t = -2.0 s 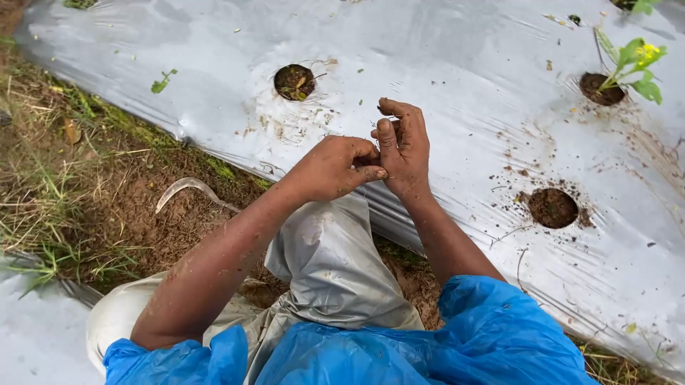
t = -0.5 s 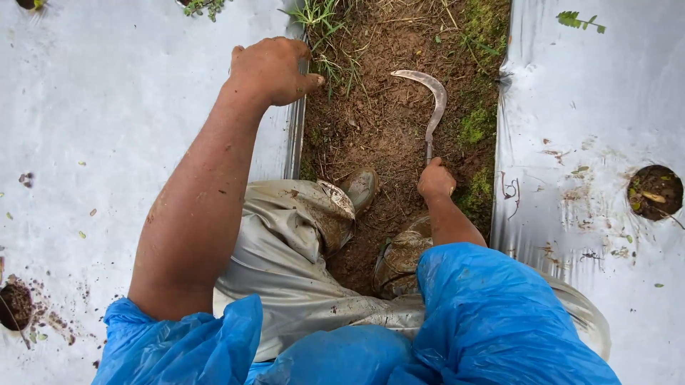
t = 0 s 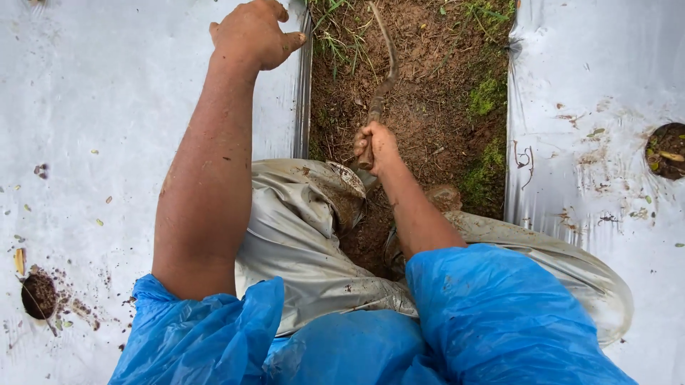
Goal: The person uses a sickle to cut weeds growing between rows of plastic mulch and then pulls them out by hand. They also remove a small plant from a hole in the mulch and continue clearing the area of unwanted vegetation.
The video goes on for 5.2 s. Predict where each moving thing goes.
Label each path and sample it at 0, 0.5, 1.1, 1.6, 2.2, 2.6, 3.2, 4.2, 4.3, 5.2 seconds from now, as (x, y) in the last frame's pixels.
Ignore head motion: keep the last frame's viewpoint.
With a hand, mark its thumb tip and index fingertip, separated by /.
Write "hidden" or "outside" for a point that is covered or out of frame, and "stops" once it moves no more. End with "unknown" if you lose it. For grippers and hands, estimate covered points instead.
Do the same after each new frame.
curved sickle with wooden handle: (386, 86) (337, 97) (332, 88) (326, 93) (322, 88) (322, 96) (359, 65) (350, 92) (343, 75) (344, 89)
left hand: (303, 36)/(283, 20) (279, 84)/(272, 53) (256, 121)/(262, 79) stops
right hand: (362, 131)/(362, 128) (317, 132)/(321, 134) (312, 131)/(319, 132) (308, 123)/(315, 124) (305, 127)/(312, 127) (307, 123)/(313, 126) (326, 96)/(332, 101) (328, 128)/(336, 129) (323, 105)/(321, 106) (323, 127)/(327, 126)

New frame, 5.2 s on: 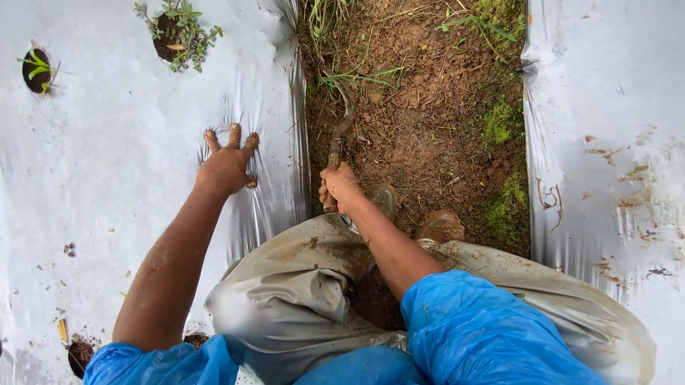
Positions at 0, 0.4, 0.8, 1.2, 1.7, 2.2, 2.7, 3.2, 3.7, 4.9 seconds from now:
curved sickle with wooden handle: (342, 126) (360, 148) (412, 131) (446, 106) (376, 112) (428, 111) (429, 120) (480, 50) (482, 60) (468, 82)
left hand: (251, 182)/(254, 139) (249, 183)/(252, 137) (250, 181)/(252, 140) (313, 91)/(337, 79) outside (326, 101)/(341, 88) (351, 88)/(376, 59) (357, 91)/(360, 91) (357, 98)/(358, 93) (360, 98)/(362, 90)
right hand: (323, 173)/(329, 167) (364, 197)/(363, 186) (403, 192)/(411, 186) (411, 162)/(422, 160) (376, 172)/(381, 164) (399, 165)/(407, 161) (399, 176)/(407, 174) (446, 104)/(475, 102) (457, 108)/(475, 111) (432, 149)/(444, 147)

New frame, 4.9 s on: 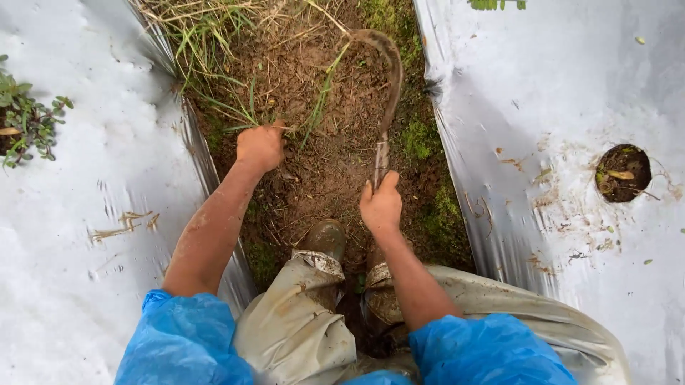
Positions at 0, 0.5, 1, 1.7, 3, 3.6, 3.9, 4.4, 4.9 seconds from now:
curved sickle with wooden handle: (387, 115) (337, 162) (350, 162) (345, 85) (276, 87) (303, 55) (278, 90) (287, 101) (301, 54)
bunch of grassy weeds: (219, 59) (234, 66) (234, 72) (198, 85) (161, 96) (154, 93) (158, 92) (160, 88) (160, 87)
left hand: (279, 143)/(279, 133) (282, 124)/(286, 118) (270, 122)/(296, 97) (237, 138)/(238, 136) (197, 131)/(197, 123) stops
right hand: (369, 188)/(379, 183) (341, 220)/(346, 217) (351, 221)/(362, 208) (313, 137)/(320, 137) (279, 147)/(282, 138) (291, 113)/(296, 110) (299, 142)/(302, 137) (308, 156)/(310, 149) (304, 102)/(303, 113)

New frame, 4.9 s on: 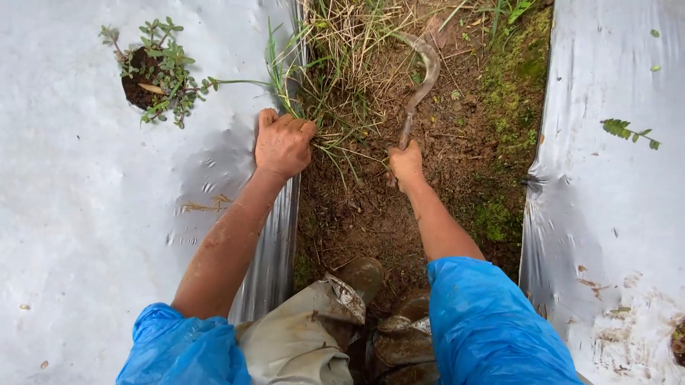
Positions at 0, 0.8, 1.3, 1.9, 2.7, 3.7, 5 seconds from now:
curved sickle with wooden handle: (415, 101) (430, 105) (402, 93) (403, 68) (417, 95) (425, 84) (449, 128)
bunch of grassy weeds: (307, 102) (312, 100) (311, 97) (307, 103) (308, 98) (310, 101) (327, 126)
right hand: (399, 143)/(392, 151) (405, 165)/(413, 160) (380, 144)/(385, 141) (377, 122)/(384, 119) (407, 151)/(419, 143) (410, 129)/(407, 135) (422, 189)/(429, 186)

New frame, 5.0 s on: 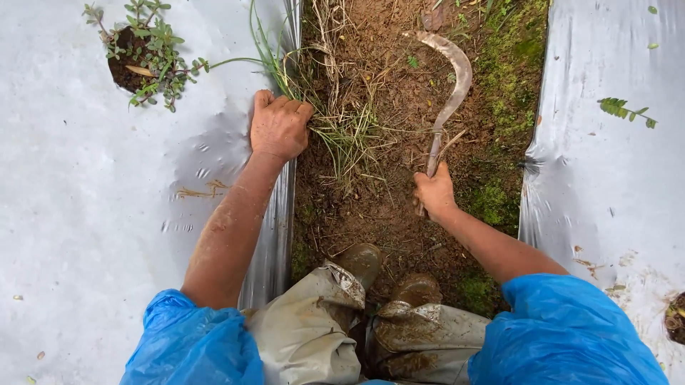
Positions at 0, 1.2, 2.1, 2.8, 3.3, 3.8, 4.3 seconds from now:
curved sickle with wooden handle: (445, 113) (381, 143) (395, 127) (402, 85) (388, 146) (429, 125) (418, 110)
bunch of grassy weeds: (321, 112) (308, 94) (331, 98) (341, 94) (350, 74) (346, 127) (351, 133)
left hand: (300, 124)/(302, 119) (300, 122)/(301, 118) (301, 123)/(304, 117) (339, 143)/(341, 140) (344, 116)/(377, 92) (346, 164)/(345, 162) (348, 146)/(351, 140)
right hand: (418, 175)/(425, 172) (371, 202)/(375, 199) (396, 188)/(404, 181) (376, 139)/(381, 139) (386, 204)/(391, 196) (413, 187)/(417, 181) (398, 169)/(402, 165)

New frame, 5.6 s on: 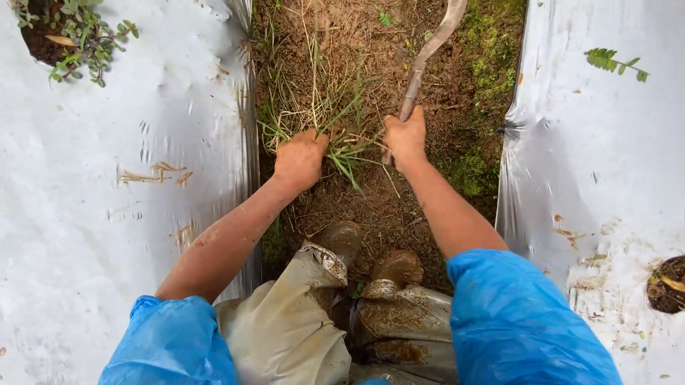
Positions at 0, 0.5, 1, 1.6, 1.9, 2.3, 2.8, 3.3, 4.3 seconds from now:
curved sickle with wooden handle: (424, 57) (438, 168) (518, 149) (545, 145) (536, 148) (537, 152) (536, 151) stops
bunch of grassy weeds: (326, 134) (353, 172) (363, 144) (334, 58) (309, 41) (329, 58) (349, 138) (347, 103) (378, 92)
left hand: (309, 150)/(319, 149) (342, 191)/(353, 192) (360, 172)/(378, 162) (334, 76)/(333, 50) (308, 56)/(300, 43) (324, 45)/(352, 20) (344, 175)/(360, 139) (348, 144)/(338, 112) (354, 123)/(363, 92)
right hand: (390, 122)/(398, 113) (450, 236)/(465, 236) (494, 221)/(520, 222) (510, 214)/(531, 224) (508, 215)/(519, 219) (509, 218)/(526, 217) (508, 216)/(526, 218) (510, 217)/(525, 212) (512, 216)/(534, 205)

